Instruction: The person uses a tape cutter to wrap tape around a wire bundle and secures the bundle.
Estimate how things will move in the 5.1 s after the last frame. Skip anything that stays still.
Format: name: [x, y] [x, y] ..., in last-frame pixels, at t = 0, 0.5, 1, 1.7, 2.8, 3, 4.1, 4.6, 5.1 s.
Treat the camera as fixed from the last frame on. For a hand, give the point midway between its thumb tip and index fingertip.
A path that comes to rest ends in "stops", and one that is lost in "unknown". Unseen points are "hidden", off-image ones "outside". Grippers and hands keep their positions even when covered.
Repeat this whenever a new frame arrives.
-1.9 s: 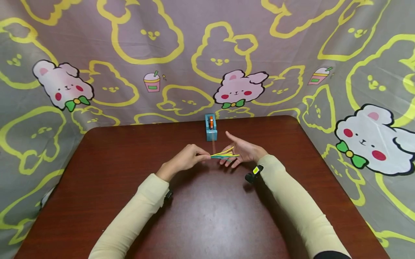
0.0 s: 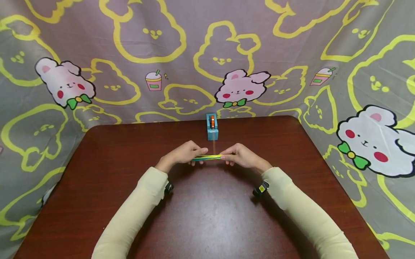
yellow and green wire bundle: [214, 157] [213, 155] [213, 154] [213, 153] [213, 151] [212, 151] [211, 151] [213, 150] [213, 148]
left hand: [205, 158] [205, 156] [205, 155] [206, 153] [207, 152] [206, 151] [205, 151] [208, 150] [208, 148]
right hand: [220, 159] [220, 157] [219, 155] [218, 145] [218, 153] [218, 152] [218, 151] [218, 149] [223, 137]

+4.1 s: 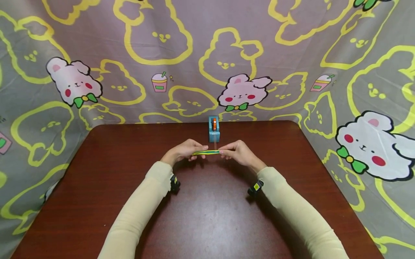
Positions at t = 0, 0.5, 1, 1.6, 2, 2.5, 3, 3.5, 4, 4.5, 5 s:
left hand: [207, 152] [210, 151] [210, 149] [210, 149] [210, 149] [206, 141] [207, 139] [208, 146] stops
right hand: [219, 153] [220, 150] [225, 139] [222, 148] [222, 147] [220, 148] [220, 147] [220, 147] [220, 139] [221, 139] [219, 144]

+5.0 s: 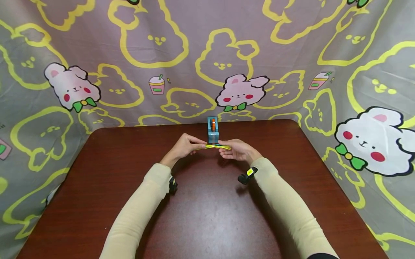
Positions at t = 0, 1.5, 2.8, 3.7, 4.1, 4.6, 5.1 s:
left hand: [206, 146] [205, 145] [206, 145] [207, 145] [202, 137] [205, 138] [206, 143]

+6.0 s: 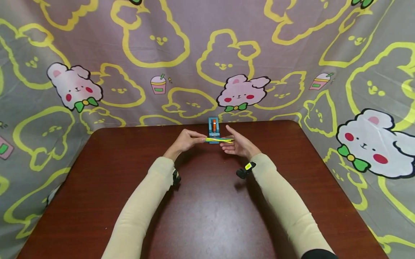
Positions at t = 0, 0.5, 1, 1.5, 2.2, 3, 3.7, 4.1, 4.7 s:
right hand: [224, 133] [221, 138] [222, 138] [221, 138] [221, 136] [219, 133] [219, 140] stops

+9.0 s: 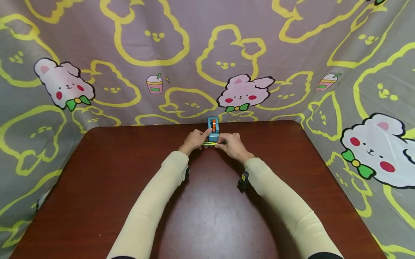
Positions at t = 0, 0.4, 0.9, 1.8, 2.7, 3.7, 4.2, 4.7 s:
left hand: [209, 138] [207, 144] [207, 146] [204, 147] [207, 146] [205, 147] [201, 145] [196, 145]
right hand: [217, 146] [218, 145] [219, 147] [215, 148] [216, 148] [227, 145] [231, 142] [232, 144]

